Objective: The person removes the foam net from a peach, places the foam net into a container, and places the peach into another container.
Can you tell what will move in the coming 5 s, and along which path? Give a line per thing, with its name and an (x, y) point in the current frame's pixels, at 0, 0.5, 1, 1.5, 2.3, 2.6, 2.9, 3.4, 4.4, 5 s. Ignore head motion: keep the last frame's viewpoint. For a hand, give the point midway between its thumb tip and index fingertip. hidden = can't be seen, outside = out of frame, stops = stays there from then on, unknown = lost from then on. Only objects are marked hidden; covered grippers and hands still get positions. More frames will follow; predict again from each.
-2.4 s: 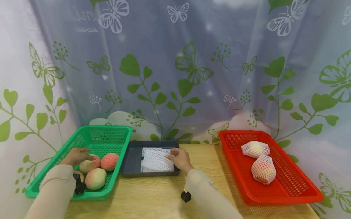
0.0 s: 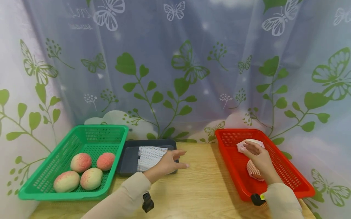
yellow peach with red blush: (254, 170) (254, 170) (254, 170) (257, 166) (255, 166) (254, 166) (253, 166) (251, 168) (256, 163) (255, 158)
white foam net: (254, 170) (254, 170) (254, 170) (257, 166) (255, 166) (254, 166) (253, 166) (251, 166) (256, 163) (255, 156)
left hand: (187, 155) (207, 162) (223, 169) (232, 171) (235, 174) (235, 174) (235, 174) (235, 175) (235, 175) (230, 171)
right hand: (239, 143) (253, 150) (257, 156) (255, 157) (252, 161) (252, 160) (254, 159) (250, 163) (254, 159) (253, 154)

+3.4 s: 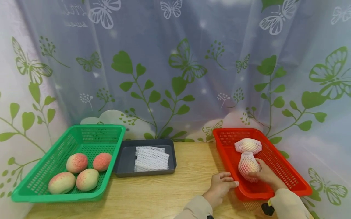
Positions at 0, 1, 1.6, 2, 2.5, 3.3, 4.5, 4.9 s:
yellow peach with red blush: (248, 167) (253, 163) (252, 157) (240, 153) (218, 154) (197, 161) (166, 186) (166, 182)
white foam net: (248, 166) (253, 162) (252, 156) (240, 151) (218, 152) (199, 160) (168, 185) (168, 182)
left hand: (233, 174) (233, 174) (227, 171) (219, 160) (206, 155) (190, 156) (162, 173) (161, 172)
right hand: (247, 163) (252, 159) (251, 153) (240, 149) (219, 151) (200, 157) (174, 182) (173, 179)

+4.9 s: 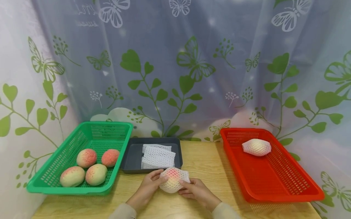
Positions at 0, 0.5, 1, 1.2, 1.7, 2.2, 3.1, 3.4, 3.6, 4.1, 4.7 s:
left hand: (167, 170) (165, 172) (165, 170) (163, 168) (157, 158) (147, 155) (152, 163) (157, 168) (160, 170) (163, 172) (166, 173)
right hand: (179, 178) (183, 173) (183, 172) (185, 168) (194, 158) (205, 156) (197, 159) (187, 163) (181, 167) (176, 171) (173, 173)

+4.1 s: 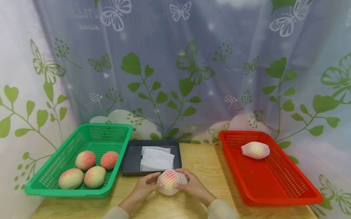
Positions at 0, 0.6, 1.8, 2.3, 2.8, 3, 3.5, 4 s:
yellow peach with red blush: (170, 182) (171, 182) (177, 175) (175, 176) (168, 177) (166, 176) (163, 176) (151, 167)
white foam net: (172, 182) (171, 182) (179, 175) (177, 176) (171, 177) (170, 177) (169, 177) (174, 167)
left hand: (163, 174) (165, 175) (163, 168) (165, 171) (163, 170) (162, 171) (160, 170) (151, 160)
right hand: (175, 173) (172, 175) (181, 167) (180, 168) (178, 170) (177, 170) (177, 169) (181, 160)

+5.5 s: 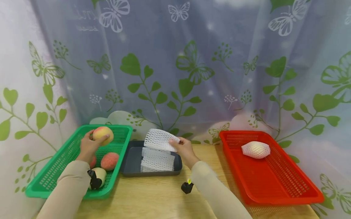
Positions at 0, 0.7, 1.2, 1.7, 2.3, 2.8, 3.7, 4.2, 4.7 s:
yellow peach with red blush: (103, 136) (109, 141) (115, 147) (115, 147) (115, 148) (114, 147) (102, 150) stops
white foam net: (161, 141) (156, 153) (156, 155) (155, 159) (155, 159) (157, 156) stops
left hand: (105, 130) (111, 137) (117, 145) (116, 145) (116, 144) (114, 142) (110, 138) (123, 133) (143, 136)
right hand: (171, 139) (165, 151) (167, 156) (167, 159) (165, 157) (167, 152) (182, 139) (196, 134) (214, 132)

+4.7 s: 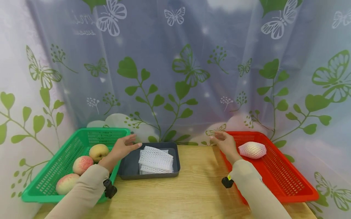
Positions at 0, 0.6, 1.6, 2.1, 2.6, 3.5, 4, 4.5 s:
left hand: (141, 138) (168, 144) (214, 160) (229, 167) (232, 171) (234, 174) stops
right hand: (210, 133) (232, 135) (249, 147) (248, 149) (245, 150) (244, 152) unknown

